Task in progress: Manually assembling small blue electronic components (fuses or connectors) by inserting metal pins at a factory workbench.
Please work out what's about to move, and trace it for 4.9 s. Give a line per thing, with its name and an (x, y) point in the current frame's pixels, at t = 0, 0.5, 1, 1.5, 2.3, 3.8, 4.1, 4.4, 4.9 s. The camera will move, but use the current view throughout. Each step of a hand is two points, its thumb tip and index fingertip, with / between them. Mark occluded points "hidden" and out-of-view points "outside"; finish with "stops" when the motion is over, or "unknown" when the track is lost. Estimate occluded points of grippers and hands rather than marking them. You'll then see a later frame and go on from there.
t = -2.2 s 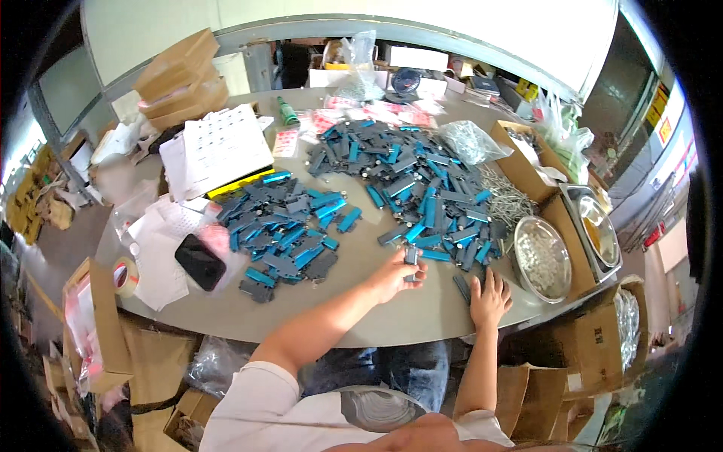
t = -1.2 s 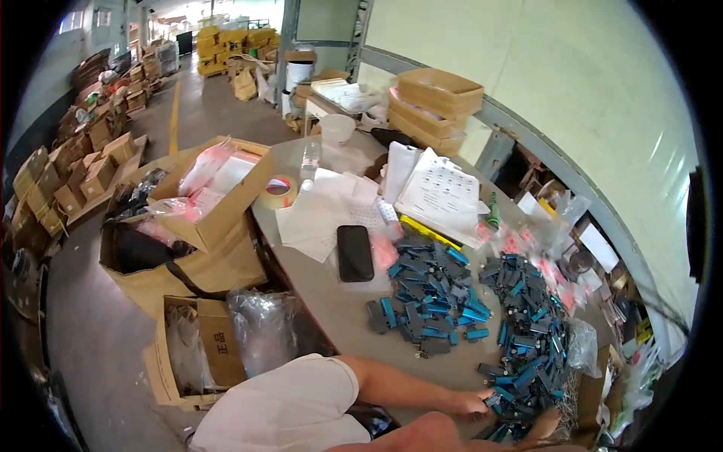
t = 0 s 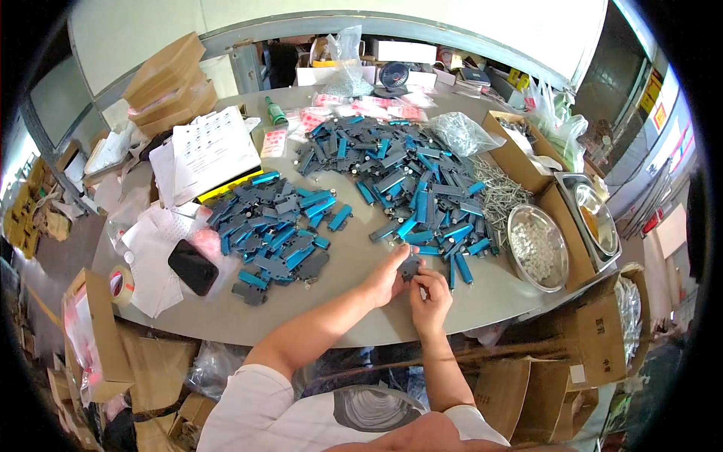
grey and blue latch body: (452, 271) (452, 271) (452, 271) (452, 271) (404, 247) (399, 250) (402, 252) (398, 240) (384, 235)
grey plastic mounting plate: hidden hidden hidden hidden hidden (408, 246) (414, 244) (402, 239) (392, 240)
left hand: (402, 244)/(416, 252) (412, 256)/(416, 248) (411, 255)/(420, 251) (325, 209)/(309, 191) (412, 249)/(411, 246) (394, 230)/(411, 230) (393, 231)/(411, 234) (403, 238)/(409, 237) (384, 226)/(394, 226)
right hand: (416, 282)/(418, 277) (409, 281)/(413, 275) (411, 279)/(411, 285) (449, 284)/(457, 283) (465, 205)/(475, 203) (417, 247)/(418, 245) (425, 242)/(422, 247) (407, 247)/(413, 248) (397, 253)/(396, 262)

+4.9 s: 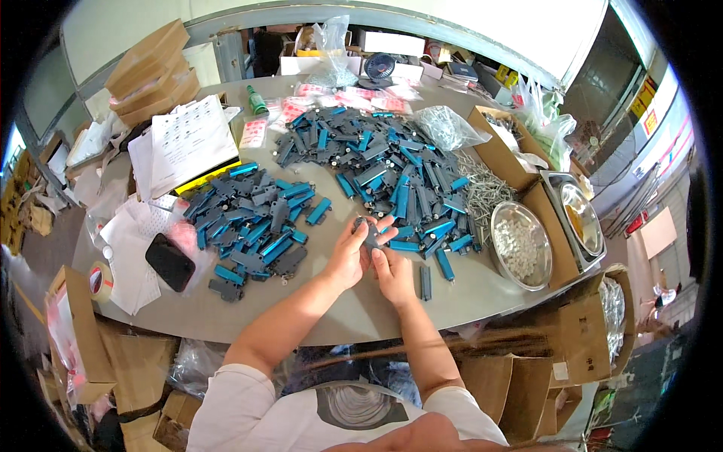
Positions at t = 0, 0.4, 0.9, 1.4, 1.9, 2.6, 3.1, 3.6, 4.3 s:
grey and blue latch body: (363, 232) (306, 196) hidden hidden hidden hidden hidden hidden hidden
grey and blue latch body: (425, 282) (422, 273) (396, 263) (379, 238) (383, 252) (389, 245) (386, 244) (376, 238) hidden
grey plastic mounting plate: hidden hidden hidden hidden (417, 236) (402, 245) (397, 244) (391, 243) hidden
left hand: (363, 222)/(373, 222) (319, 200)/(298, 182) (394, 272)/(400, 264) (389, 247)/(389, 231) (391, 246)/(398, 236) (399, 255)/(402, 231) (397, 245)/(404, 236) (375, 227)/(395, 227) (293, 193)/(266, 174)
right hand: (376, 250)/(374, 259) (410, 276)/(425, 266) (408, 263)/(408, 242) (438, 196)/(436, 192) (429, 230)/(430, 229) (401, 257)/(403, 248) (392, 263)/(393, 256) (400, 256)/(397, 262) (432, 194)/(435, 189)

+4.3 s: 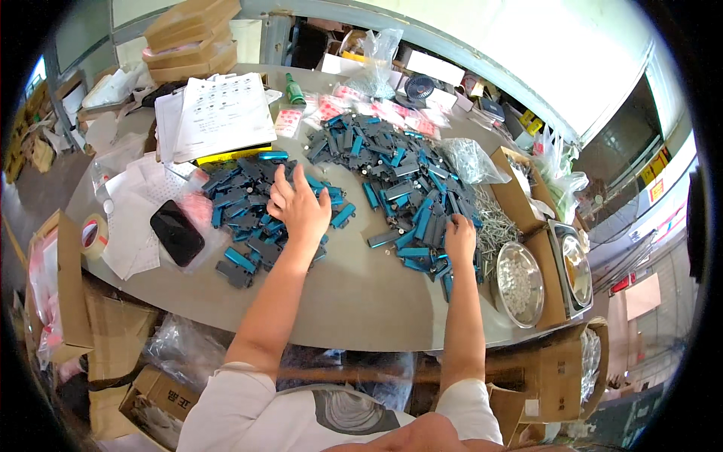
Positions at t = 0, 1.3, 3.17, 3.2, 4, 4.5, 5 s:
grey and blue latch body: hidden hidden hidden hidden (381, 239) (371, 234) (366, 232)
grey plastic mounting plate: hidden hidden hidden hidden (445, 221) (381, 235) (376, 234)
left hand: (323, 192)/(301, 167) (382, 235)/(382, 227) (334, 207)/(320, 179) (337, 209)/(326, 181) (373, 244)/(377, 231) (368, 242)/(373, 225) (370, 237)/(372, 224)
right hand: (449, 222)/(453, 217) (394, 224)/(387, 224) (444, 218)/(454, 209) (441, 218)/(451, 207) (438, 224)/(453, 205) (388, 232)/(392, 225) (392, 227)/(397, 224)

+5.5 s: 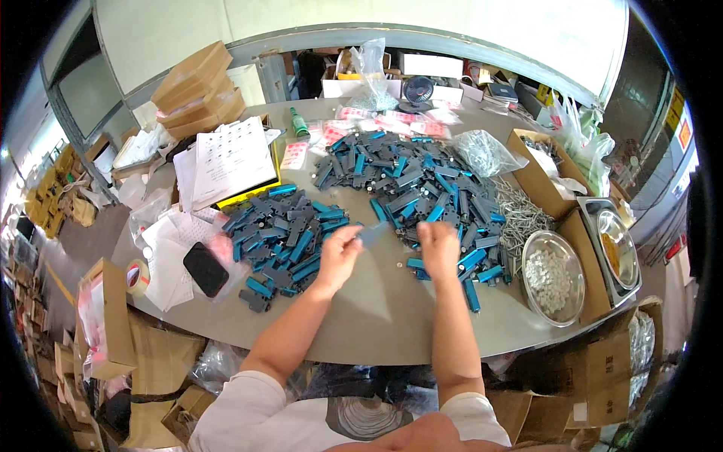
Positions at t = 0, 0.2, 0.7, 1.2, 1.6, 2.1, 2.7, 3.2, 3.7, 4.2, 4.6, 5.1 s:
grey and blue latch body: (371, 235) (319, 222) hidden hidden hidden hidden hidden hidden hidden hidden hidden hidden
grey plastic mounting plate: (374, 232) (316, 226) hidden hidden hidden hidden hidden hidden hidden hidden hidden hidden
grey and blue latch body: hidden hidden (387, 250) (390, 249) (374, 249) (381, 247) (374, 239) hidden hidden hidden hidden hidden
grey and blue latch body: hidden hidden hidden hidden hidden hidden hidden hidden (400, 249) (376, 252) (376, 256) (368, 255)
grey plastic mounting plate: hidden hidden hidden hidden hidden hidden hidden hidden hidden (427, 205) (409, 218) (404, 242)
left hand: (359, 243)/(362, 231) (326, 227)/(324, 213) (379, 250)/(377, 239) (381, 255)/(383, 244) (369, 242)/(380, 239) (373, 245)/(381, 239) (366, 241)/(368, 230) (316, 220)/(315, 212) (394, 260)/(392, 244) (376, 240)/(386, 240) (371, 236)/(383, 240) (357, 230)/(374, 248)
right hand: (422, 227)/(427, 227) (454, 233)/(467, 231) (404, 235)/(407, 236) (454, 221)/(465, 219) (388, 247)/(394, 239) (387, 251)/(386, 238) (394, 238)/(400, 246) (443, 231)/(458, 227) (405, 241)/(416, 235) (426, 217)/(433, 195) (408, 225)/(409, 218) (402, 231)/(405, 225)

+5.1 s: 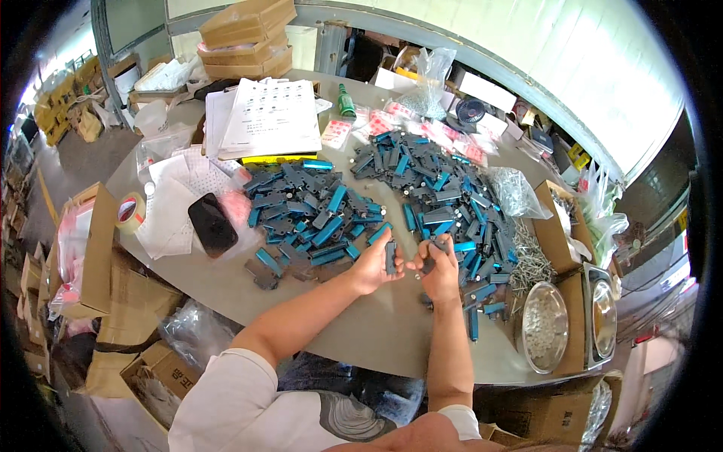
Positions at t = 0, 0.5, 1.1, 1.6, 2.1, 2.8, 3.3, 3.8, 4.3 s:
grey and blue latch body: (390, 258) (391, 254) (393, 239) (387, 237) (385, 235) hidden hidden hidden hidden
grey plastic mounting plate: (433, 257) (397, 251) (397, 244) (394, 243) (392, 241) hidden hidden hidden hidden
grey and blue latch body: hidden hidden hidden hidden hidden (462, 251) (387, 255) (385, 263) (392, 251)
grey plastic mounting plate: hidden hidden hidden hidden hidden hidden hidden (461, 248) (410, 244)
left hand: (387, 229)/(398, 252) (391, 232)/(405, 234) (395, 237)/(405, 234) (389, 230)/(398, 228) (384, 225)/(397, 222) (387, 237)/(383, 210) (390, 237)/(396, 235) (388, 234)/(397, 253) (384, 225)/(404, 236)
right hand: (434, 245)/(437, 240) (403, 253)/(407, 243) (400, 251)/(406, 253) (400, 259)/(412, 253) (397, 253)/(397, 261) (470, 263)/(471, 251) (442, 252)/(441, 237) (456, 251)/(466, 241) (409, 257)/(415, 247)

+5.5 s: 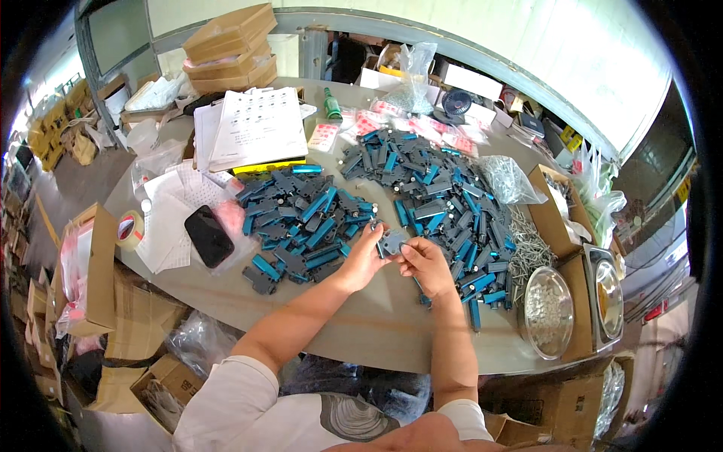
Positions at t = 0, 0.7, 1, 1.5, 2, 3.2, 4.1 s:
grey and blue latch body: hidden hidden hidden hidden (406, 259) (377, 234) (376, 228)
left hand: (378, 225)/(386, 226) (386, 234)/(393, 236) (377, 226)/(389, 226) (346, 214)/(320, 188) (402, 266)/(404, 248) (386, 243)/(386, 222) (378, 226)/(391, 226)
right hand: (404, 246)/(401, 250) (390, 248)/(390, 250) (381, 253)/(383, 269) (451, 261)/(451, 255) (416, 263)/(420, 253) (400, 242)/(399, 245) (391, 246)/(390, 257)

